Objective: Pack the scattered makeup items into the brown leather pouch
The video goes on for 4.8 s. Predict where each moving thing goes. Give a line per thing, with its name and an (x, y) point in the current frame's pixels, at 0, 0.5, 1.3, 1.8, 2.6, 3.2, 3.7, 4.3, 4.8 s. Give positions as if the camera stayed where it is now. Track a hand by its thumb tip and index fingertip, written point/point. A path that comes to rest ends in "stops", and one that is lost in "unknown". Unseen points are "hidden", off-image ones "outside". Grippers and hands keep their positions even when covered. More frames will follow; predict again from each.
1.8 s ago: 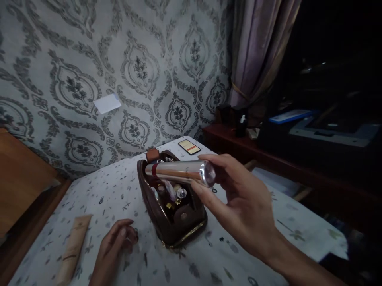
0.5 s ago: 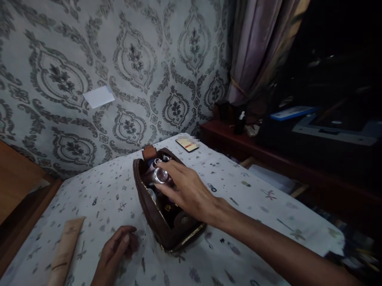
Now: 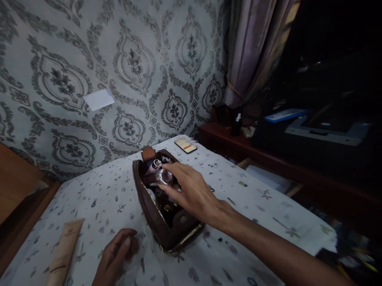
silver cosmetic bottle with red band: (159, 177) (158, 184) (156, 183) (160, 182) (161, 184) (158, 185) (165, 190) (162, 188) (162, 188)
beige cosmetic tube: (64, 253) (64, 253) (64, 253) (64, 253) (64, 253) (64, 253) (64, 253) (58, 258) (66, 260)
left hand: (130, 234)/(137, 235) (133, 237)/(138, 238) (136, 240)/(140, 240) (135, 242)/(140, 241) (134, 242)/(140, 243) (133, 242)/(139, 241) (108, 237)/(115, 235) (57, 256)/(45, 257) (63, 262)/(66, 254)
right hand: (162, 184)/(160, 170) (165, 194)/(159, 185) (163, 194)/(156, 183) (168, 190)/(157, 176) (170, 193)/(161, 182) (170, 199)/(157, 183) (172, 202)/(160, 187) (140, 281)/(126, 285) (116, 283)/(112, 263)

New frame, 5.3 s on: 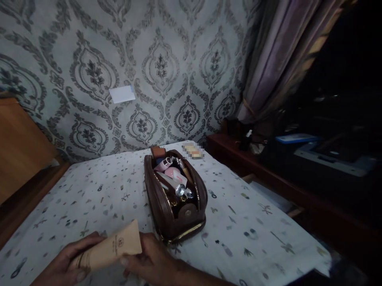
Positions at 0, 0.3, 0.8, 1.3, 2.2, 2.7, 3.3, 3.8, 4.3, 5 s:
beige cosmetic tube: (109, 249) (112, 245) (118, 222) (125, 213) (169, 215) (183, 223) (219, 172) (195, 166) (183, 165) (192, 161)
left hand: (86, 261)/(95, 240) (90, 242)/(98, 228) (92, 202)/(99, 195) (93, 186)/(104, 183) (125, 178)/(140, 179) (137, 187)/(147, 184) (143, 181)/(149, 176) (144, 183)/(149, 179) (148, 183)/(154, 181) (171, 163)/(176, 164)

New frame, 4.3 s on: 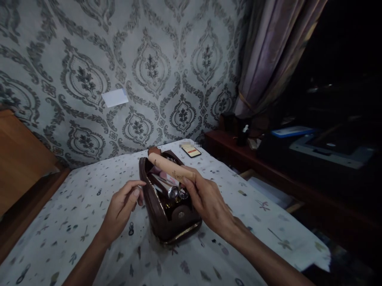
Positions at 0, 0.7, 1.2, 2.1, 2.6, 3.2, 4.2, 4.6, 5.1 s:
beige cosmetic tube: (171, 168) (182, 163) (175, 163) (172, 169) (173, 172) (176, 177) (175, 174) (175, 174) (173, 165)
left hand: (139, 188)/(146, 184) (163, 165)/(169, 166) (162, 167)/(167, 170) (160, 165)/(161, 171) (163, 164)/(174, 164) (162, 171)/(174, 173) (174, 191)/(170, 184) (173, 189)/(173, 184) (147, 180)/(146, 165)
right hand: (185, 177)/(178, 168) (191, 174)/(189, 163) (184, 175)/(182, 167) (189, 186)/(177, 181) (191, 189)/(171, 170) (192, 193)/(184, 172) (186, 194)/(184, 188) (185, 195)/(183, 189) (190, 192)/(193, 172)

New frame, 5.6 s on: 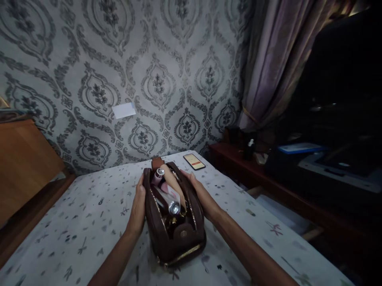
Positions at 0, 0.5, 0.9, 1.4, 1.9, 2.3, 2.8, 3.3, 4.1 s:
silver cosmetic bottle with red band: (167, 200) (167, 200) (161, 190) (162, 195) (162, 201) (162, 206) (165, 208) (166, 208) (167, 199)
left hand: (142, 183)/(144, 173) (141, 184)/(144, 173) (141, 191)/(142, 180) (144, 193)/(144, 182) (142, 194)/(142, 182) (144, 197)/(144, 184) (148, 196)/(145, 184) stops
right hand: (191, 170)/(176, 168) (170, 192)/(170, 177) (166, 204)/(163, 199) (162, 208)/(159, 200) (159, 206)/(157, 201) (164, 212)/(159, 205) (174, 204)/(165, 206) (176, 206)/(166, 199) (164, 206)/(167, 199)

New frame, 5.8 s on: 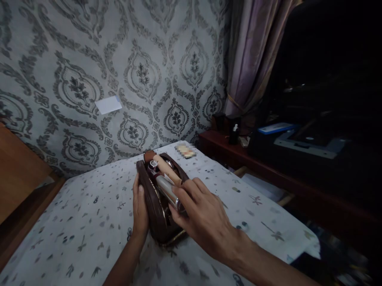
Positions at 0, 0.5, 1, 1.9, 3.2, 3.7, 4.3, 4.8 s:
silver cosmetic bottle with red band: (168, 191) (164, 188) (164, 190) (164, 191) (165, 198) (161, 196) stops
right hand: (174, 200)/(172, 197) (170, 204)/(169, 206) (166, 214)/(166, 200) (169, 211)/(170, 198) (177, 204)/(173, 198) (177, 178)/(170, 171) (165, 146)/(164, 156) (153, 147)/(153, 144)

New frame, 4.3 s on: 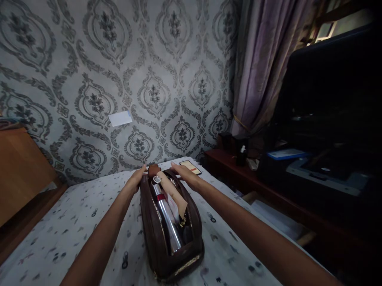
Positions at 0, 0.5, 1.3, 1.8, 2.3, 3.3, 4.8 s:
brown leather pouch: (171, 222) (172, 220) (170, 221) (169, 222) (168, 220) (170, 231) (169, 227)
left hand: (148, 163)/(151, 171) (147, 163)/(147, 163) (152, 166)/(151, 161) (152, 168)/(152, 164) (150, 164)/(151, 161) (158, 191)/(160, 184) (180, 255)/(170, 213)
right hand: (171, 162)/(168, 172) (158, 162)/(158, 159) (156, 165)/(158, 160) (158, 166)/(161, 165) (156, 168)/(159, 167) (165, 192)/(162, 185) (177, 210)/(167, 197)

